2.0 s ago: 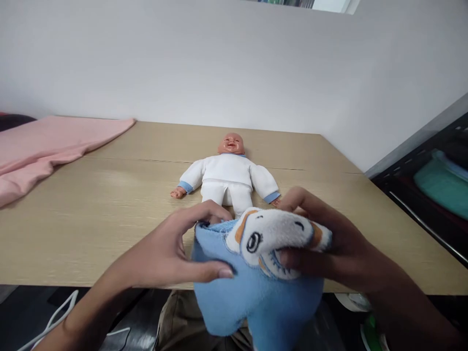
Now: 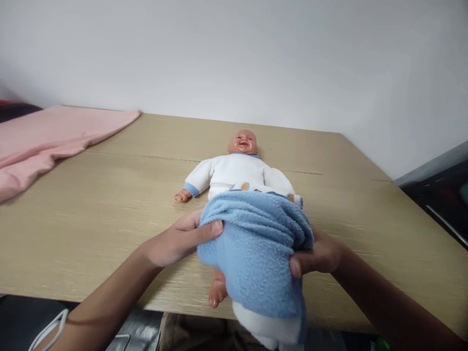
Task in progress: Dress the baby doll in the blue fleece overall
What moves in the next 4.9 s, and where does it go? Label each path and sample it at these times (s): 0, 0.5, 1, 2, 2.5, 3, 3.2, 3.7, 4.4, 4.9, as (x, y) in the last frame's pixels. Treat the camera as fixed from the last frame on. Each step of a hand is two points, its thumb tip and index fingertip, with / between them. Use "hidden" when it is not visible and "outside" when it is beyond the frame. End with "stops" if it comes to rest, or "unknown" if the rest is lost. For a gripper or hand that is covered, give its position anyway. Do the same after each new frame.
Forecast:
blue fleece overall: (256, 244) (249, 242) (242, 251) (232, 285) (228, 297) (233, 277) (231, 264) (238, 244) (238, 235) (251, 241)
left hand: (223, 228)/(232, 232) (214, 238)/(210, 255) (235, 249)/(224, 211) (208, 280)/(204, 258) (206, 305)/(210, 248) (208, 276)/(205, 245) (202, 264)/(202, 237) (216, 240)/(217, 236) (207, 204)/(200, 219) (258, 234)/(249, 213)
right hand: (285, 265)/(244, 210) (272, 274)/(228, 239) (236, 253)/(241, 250) (232, 273)/(232, 270) unknown

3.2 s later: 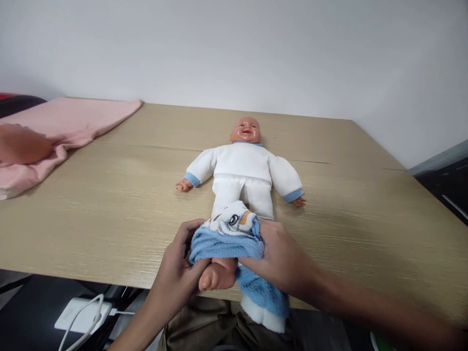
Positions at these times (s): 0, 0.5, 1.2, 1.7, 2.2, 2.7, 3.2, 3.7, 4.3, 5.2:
blue fleece overall: (234, 250) (241, 231) (241, 223) (254, 228) (266, 227) (267, 229) (263, 236) (260, 219) (259, 220) (274, 264)
left hand: (205, 249)/(205, 224) (219, 227)/(220, 223) (210, 192)/(203, 207) (261, 221)/(252, 201) (263, 235)/(263, 222) (265, 216)/(269, 213) (251, 234)/(257, 230) (254, 213)/(251, 223) (258, 204)/(266, 216) (252, 250)/(260, 242)
right hand: (242, 251)/(239, 241) (227, 225)/(236, 213) (266, 209)/(256, 202) (270, 209)/(262, 193) (293, 199)/(281, 193) (296, 250)/(279, 236) (296, 281)/(259, 252) (313, 238)/(280, 251) (273, 215)/(267, 214) (292, 284)/(297, 277)

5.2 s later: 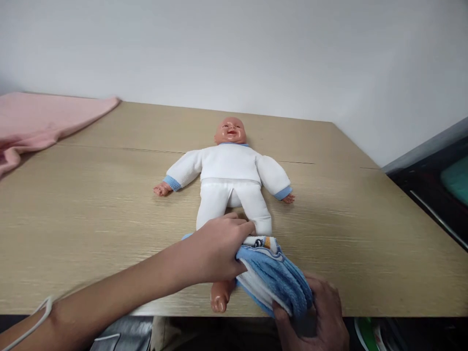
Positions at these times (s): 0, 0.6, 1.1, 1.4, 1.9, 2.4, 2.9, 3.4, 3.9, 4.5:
blue fleece overall: (263, 271) (261, 257) (251, 240) (252, 243) (235, 234) (233, 226) (234, 210) (235, 204) (234, 208) (235, 202)
left hand: (240, 258)/(249, 249) (252, 257)/(258, 230) (254, 260)/(248, 246) (257, 256)/(245, 230) (198, 246)/(198, 244) (198, 209)/(199, 213) (199, 183)/(198, 189) (209, 177)/(203, 184) (206, 170)/(204, 178) (214, 168)/(212, 163)
right hand: (282, 291)/(287, 283) (271, 273)/(273, 262) (268, 242)/(264, 234) (278, 243)/(269, 227) (263, 199)/(263, 201) (258, 199)/(261, 201) (255, 178)/(258, 180) (254, 176)/(256, 184) (262, 170)/(256, 172) (255, 160)/(258, 163)

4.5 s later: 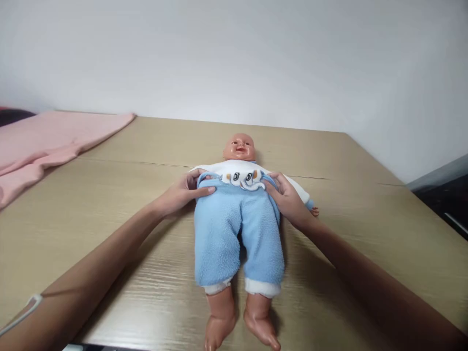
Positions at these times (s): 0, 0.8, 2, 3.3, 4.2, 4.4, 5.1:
left hand: (218, 187)/(216, 180) (205, 176)/(208, 184) (200, 185)/(201, 186) (203, 163)/(199, 168) unknown
right hand: (261, 179)/(264, 180) (268, 184)/(267, 188) (200, 164)/(188, 157) (211, 161)/(217, 155) (215, 159)/(220, 157) (215, 161)/(219, 157) (232, 162)/(237, 168)

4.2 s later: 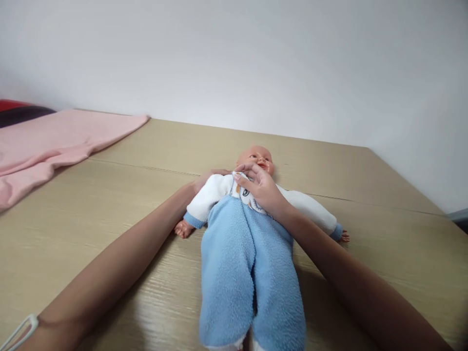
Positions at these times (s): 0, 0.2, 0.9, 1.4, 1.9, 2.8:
right hand: (232, 175)/(236, 171) (232, 176)/(235, 172) (249, 177)/(253, 183) (306, 212)/(303, 211) (318, 216)/(329, 198) (294, 213)/(289, 207)

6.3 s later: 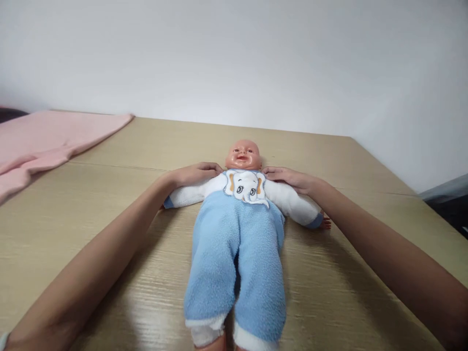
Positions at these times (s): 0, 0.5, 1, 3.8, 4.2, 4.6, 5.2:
left hand: (223, 174)/(224, 178) (227, 170)/(224, 174) (219, 166)/(217, 168) outside/(181, 304) (255, 264)/(242, 228) (283, 203)/(288, 184) (270, 166)/(264, 154)
right hand: (261, 179)/(258, 178) (262, 179)/(259, 177) (279, 177)/(276, 172) (306, 228)/(310, 205) (307, 222)/(309, 209) (308, 208)/(316, 189) (279, 216)/(271, 205)

